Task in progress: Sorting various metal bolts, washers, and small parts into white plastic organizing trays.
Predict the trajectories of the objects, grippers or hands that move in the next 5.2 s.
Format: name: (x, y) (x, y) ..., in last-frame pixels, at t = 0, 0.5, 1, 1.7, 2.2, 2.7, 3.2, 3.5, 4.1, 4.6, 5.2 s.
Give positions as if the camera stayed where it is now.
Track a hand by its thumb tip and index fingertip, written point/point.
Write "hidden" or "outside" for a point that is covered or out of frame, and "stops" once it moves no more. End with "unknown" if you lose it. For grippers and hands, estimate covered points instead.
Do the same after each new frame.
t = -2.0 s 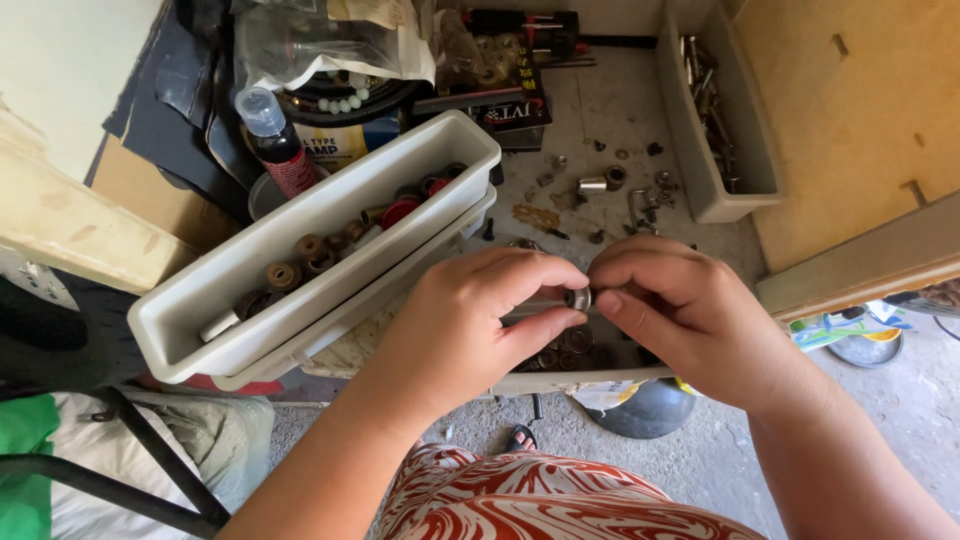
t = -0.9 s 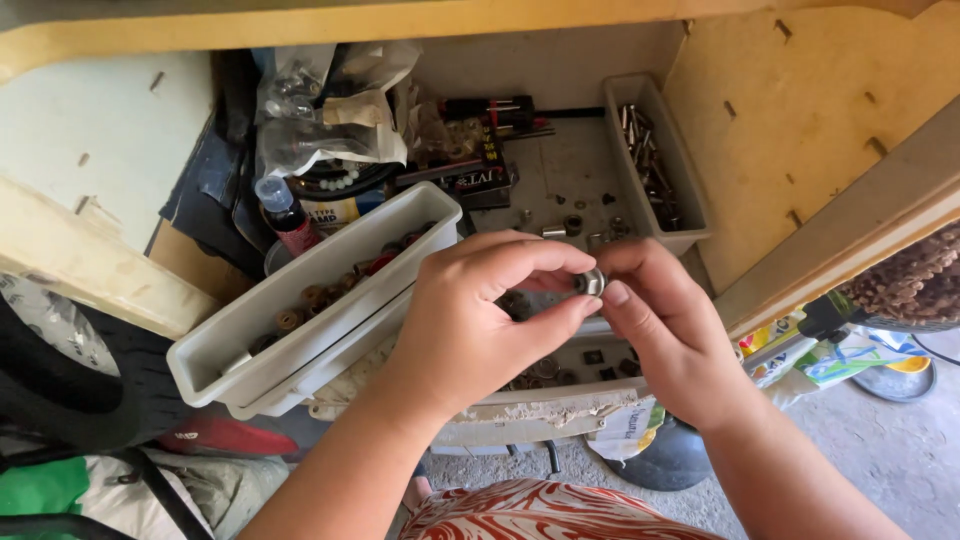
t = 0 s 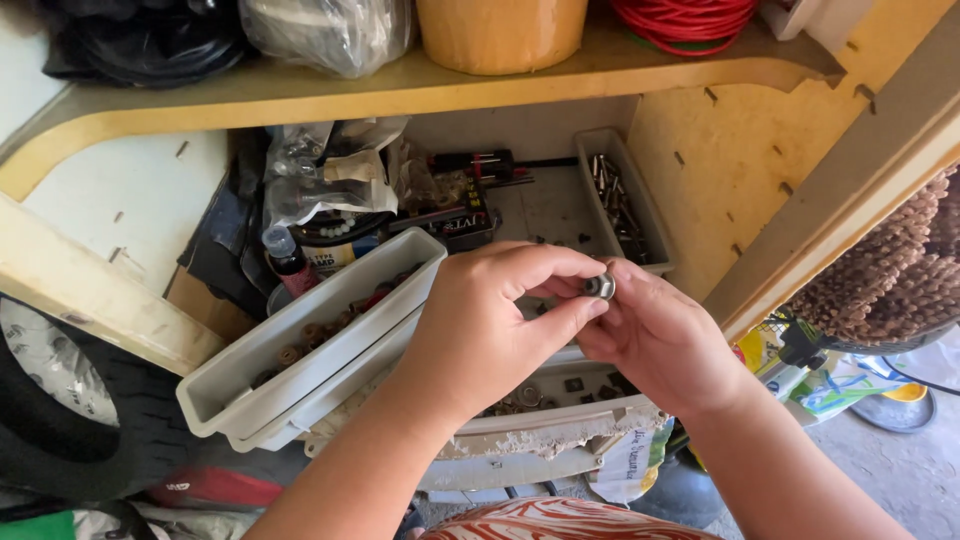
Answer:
short shiny metal ring fitting: (600, 287) (588, 281) (578, 276) (587, 287) (599, 271) (596, 269) (580, 266) (579, 257) stops
left hand: (597, 304)/(595, 268) (583, 302)/(578, 267) (565, 296)/(566, 274) (573, 265)/(574, 314) (592, 289)/(574, 270) (568, 275)/(572, 248) (557, 243)/(553, 292) (571, 287)/(568, 256) (543, 240)/(548, 233) (566, 261)/(553, 260) (564, 271)/(560, 244)
right hand: (625, 273)/(599, 300) (625, 266)/(599, 285) (592, 289)/(583, 278) (591, 310)/(598, 280) (615, 282)/(599, 272) (608, 283)/(597, 275) (591, 276)/(582, 266) (597, 263)/(584, 256) (593, 263)/(583, 256) (596, 267)/(587, 261) (600, 260)/(588, 260)

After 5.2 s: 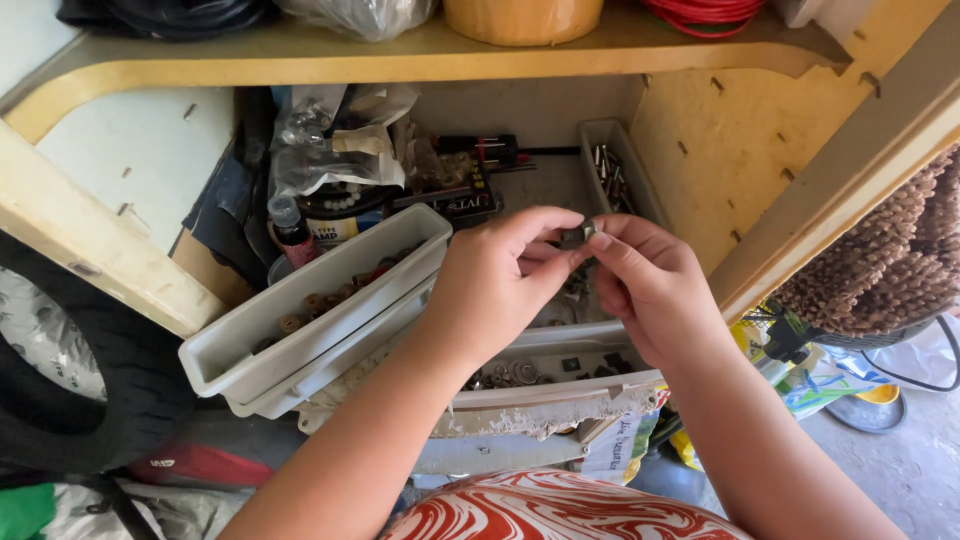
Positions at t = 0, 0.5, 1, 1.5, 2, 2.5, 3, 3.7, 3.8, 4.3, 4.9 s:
white plastic tray of washers, nuts and black clips: (537, 364) (537, 364) (531, 349) (507, 341) (516, 334) (513, 340) (509, 340) (517, 342) stops
short shiny metal ring fitting: (582, 233) (587, 238) (580, 285) hidden hidden hidden hidden hidden hidden hidden hidden
chrome cylindrical sleeve: hidden hidden (525, 239) (525, 239) (525, 239) (525, 239) (525, 239) (525, 239) (525, 239) (513, 222) (370, 237)
left hand: (571, 245)/(567, 220) (529, 231)/(526, 264) (490, 377)/(483, 317) (483, 382)/(471, 317) (487, 373)/(467, 308) (488, 389)/(469, 316) (488, 388)/(469, 315) (492, 388)/(474, 316) (492, 388)/(474, 315) (492, 392)/(474, 322) (501, 392)/(482, 319)
right hand: (602, 240)/(589, 241) (599, 245)/(591, 235) (595, 302)/(588, 275) (550, 354)/(531, 324) (617, 247)/(609, 233) (531, 222)/(522, 216) (499, 215)/(486, 220) (580, 200)/(572, 187) (557, 229)/(545, 210) (519, 236)/(508, 224) (381, 240)/(357, 224)

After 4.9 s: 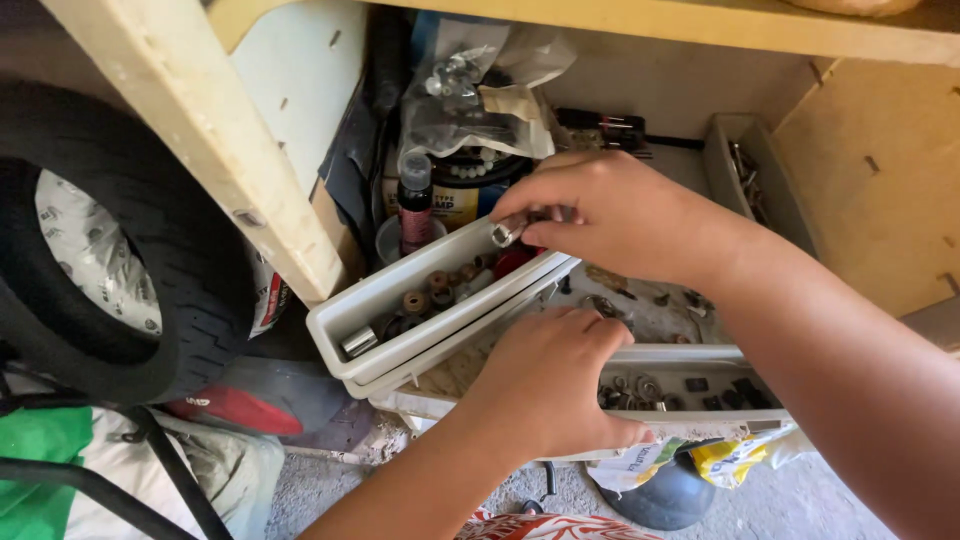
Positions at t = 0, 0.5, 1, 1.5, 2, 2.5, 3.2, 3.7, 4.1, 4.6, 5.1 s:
white plastic tray of washers, nuts and black clips: (653, 384) (649, 381) (642, 402) (646, 396) (646, 393) (643, 387) (643, 385) (676, 375) stops
chrome cylindrical sleeve: (507, 231) (453, 275) stops
left hand: (642, 440)/(616, 347) (636, 431)/(610, 339) (620, 436)/(615, 348) (627, 438)/(619, 342) (633, 439)/(619, 342) (638, 435)/(616, 339) (636, 443)/(618, 339) (600, 323)/(583, 324) (653, 338)/(625, 337) (643, 276)/(654, 283) (653, 305)/(655, 306)
right hand: (532, 240)/(501, 214) (645, 166)/(617, 145) (805, 263)/(776, 248) (730, 337)/(721, 321) (733, 320)/(722, 315) (693, 300)/(676, 292) (684, 292)/(685, 287) (666, 286)/(649, 276) (710, 280)/(685, 263) (691, 281)/(690, 270) (699, 287)/(696, 273)

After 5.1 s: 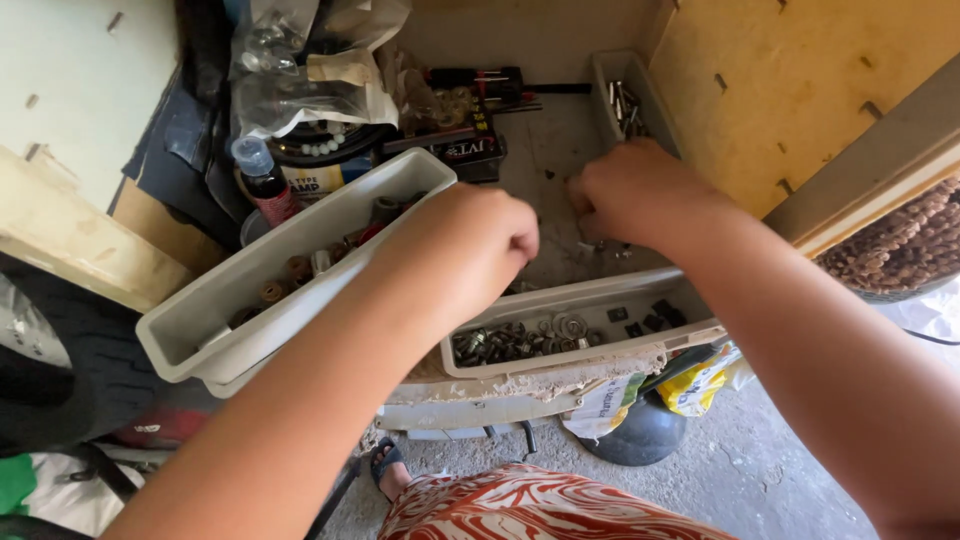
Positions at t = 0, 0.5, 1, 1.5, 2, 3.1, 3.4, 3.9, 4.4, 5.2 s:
left hand: (519, 257)/(525, 257) (458, 315)/(458, 305) (495, 391)/(485, 289) (488, 382)/(486, 284) (488, 392)/(480, 289) (549, 222)/(540, 213) (498, 217)/(510, 218) (501, 199)/(515, 179) (534, 412)/(543, 273) (511, 371)/(528, 278)
right hand: (593, 231)/(591, 217) (531, 267)/(520, 257) (607, 246)/(596, 239) (532, 295)/(517, 280) (546, 234)/(538, 221) (570, 214)/(566, 201) (581, 247)/(584, 234) (671, 140)/(653, 129) (650, 148)/(630, 132) (572, 213)/(562, 196)

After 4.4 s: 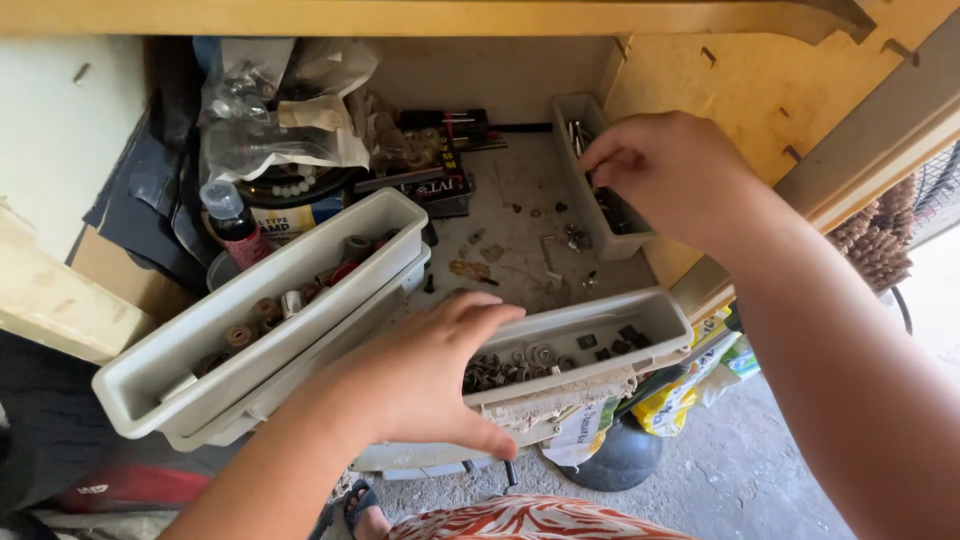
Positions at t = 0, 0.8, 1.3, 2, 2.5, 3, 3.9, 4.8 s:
left hand: (514, 446)/(515, 303) (489, 404)/(500, 308) (493, 403)/(504, 307) (500, 415)/(501, 316) (501, 411)/(502, 314) (499, 412)/(504, 314) (494, 412)/(502, 316) (512, 408)/(506, 309)
right hand: (608, 178)/(589, 164) (539, 241)/(529, 224) (577, 197)/(580, 201) (572, 211)/(569, 217) (547, 313)/(540, 303) (583, 232)/(557, 234) (543, 265)/(533, 257) (596, 224)/(584, 208)

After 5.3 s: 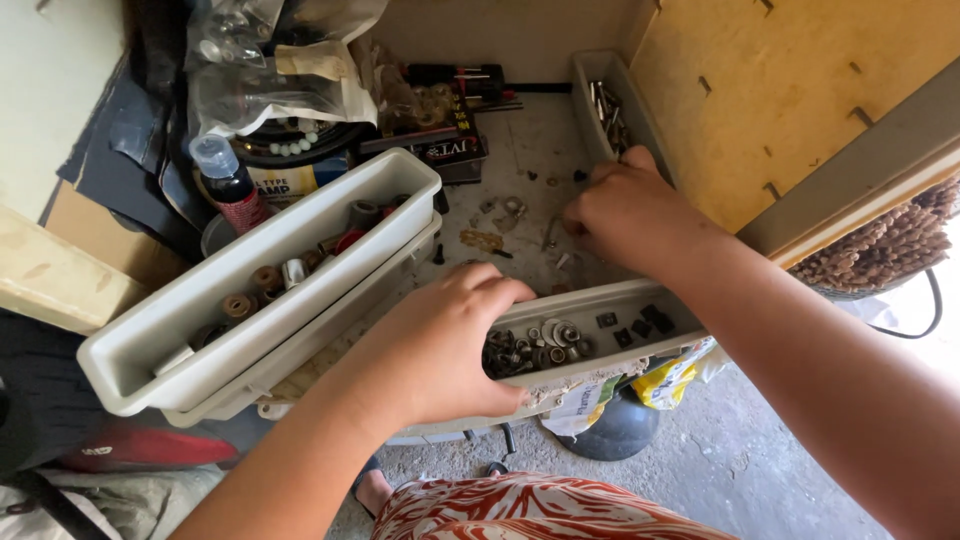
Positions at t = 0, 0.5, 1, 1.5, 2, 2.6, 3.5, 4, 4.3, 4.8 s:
right hand: (585, 246)/(584, 243) (558, 250)/(548, 243) (570, 317)/(569, 299) (597, 153)/(588, 140) (542, 174)/(525, 174) (592, 171)/(593, 166) (558, 275)/(518, 263) (633, 161)/(600, 140) (571, 196)/(540, 179) (560, 179)/(548, 163)

